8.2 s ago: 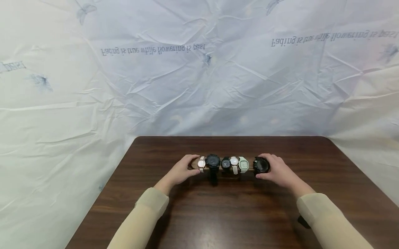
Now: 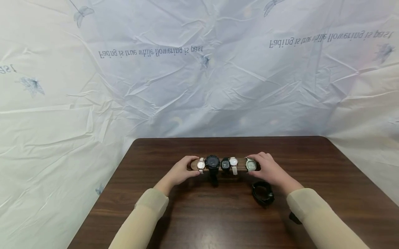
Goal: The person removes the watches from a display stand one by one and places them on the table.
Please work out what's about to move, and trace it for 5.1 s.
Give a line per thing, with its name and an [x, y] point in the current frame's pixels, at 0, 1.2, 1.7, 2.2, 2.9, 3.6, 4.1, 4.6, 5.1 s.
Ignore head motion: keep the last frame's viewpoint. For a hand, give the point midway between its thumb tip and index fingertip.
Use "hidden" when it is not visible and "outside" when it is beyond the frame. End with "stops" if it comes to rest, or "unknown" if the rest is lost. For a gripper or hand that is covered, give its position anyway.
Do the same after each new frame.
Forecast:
mint green digital watch: [251, 165] [264, 168] [266, 172] [264, 173] [261, 175] [248, 181] [241, 189] [237, 190] [240, 194]
right hand: [250, 167] [264, 170] [267, 174] [265, 174] [262, 175] [249, 182] [242, 190] [238, 191] [246, 196]

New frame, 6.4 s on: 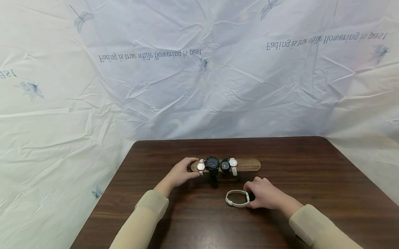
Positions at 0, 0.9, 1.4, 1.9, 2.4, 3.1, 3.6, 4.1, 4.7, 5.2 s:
white-faced watch with pale strap: [233, 165] [233, 165] [233, 165] [233, 165] [233, 165] [233, 165] [234, 165] [238, 165] [243, 165] [251, 165]
right hand: [248, 201] [248, 191] [245, 180] [241, 169] [236, 166] [233, 166] [234, 166] [238, 166] [244, 166] [251, 167]

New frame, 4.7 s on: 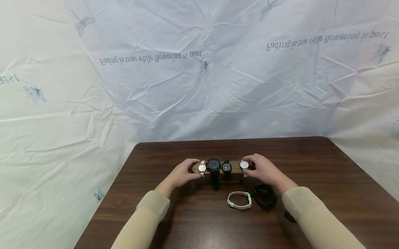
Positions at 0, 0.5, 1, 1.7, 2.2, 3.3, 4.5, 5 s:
white-faced watch with pale strap: [244, 167] [252, 166] [257, 167] [259, 167] [262, 167] [264, 168] [263, 173] [256, 175]
right hand: [245, 167] [253, 168] [258, 169] [259, 167] [263, 169] [265, 171] [264, 175] [257, 176]

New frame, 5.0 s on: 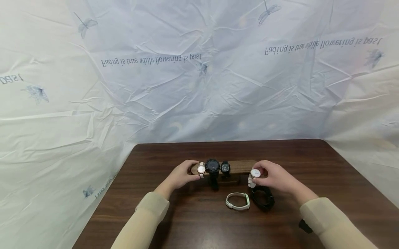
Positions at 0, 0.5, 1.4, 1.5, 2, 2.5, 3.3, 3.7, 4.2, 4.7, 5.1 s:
white-faced watch with pale strap: [254, 176] [241, 179] [230, 183] [228, 183] [224, 186] [217, 191] [211, 193] [211, 195] [211, 198] stops
right hand: [255, 177] [242, 180] [231, 184] [230, 184] [225, 187] [218, 193] [212, 194] [211, 196] [214, 198] [216, 202] [218, 203]

